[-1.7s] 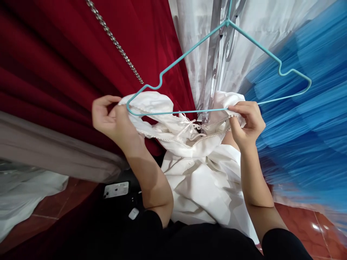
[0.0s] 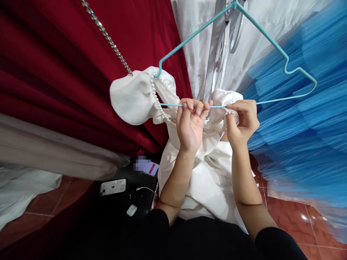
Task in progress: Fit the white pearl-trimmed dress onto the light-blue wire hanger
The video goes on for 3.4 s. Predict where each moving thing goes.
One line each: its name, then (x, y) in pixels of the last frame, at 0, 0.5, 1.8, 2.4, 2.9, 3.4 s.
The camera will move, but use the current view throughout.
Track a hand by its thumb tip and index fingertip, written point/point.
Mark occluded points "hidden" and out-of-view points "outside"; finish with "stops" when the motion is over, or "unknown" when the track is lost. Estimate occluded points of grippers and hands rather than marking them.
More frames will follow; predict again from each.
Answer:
light-blue wire hanger: (228, 66) (216, 65) (211, 68) (210, 67) (209, 68) (215, 67)
left hand: (187, 98)/(191, 110) (179, 95)/(181, 107) (175, 95)/(177, 108) (176, 97)/(178, 109) (174, 94)/(178, 108) (186, 108)/(191, 105)
right hand: (231, 111)/(228, 108) (277, 111)/(288, 104) (300, 81)/(313, 74) (275, 73)/(279, 66) (214, 122)/(212, 102) (214, 114)/(211, 103)

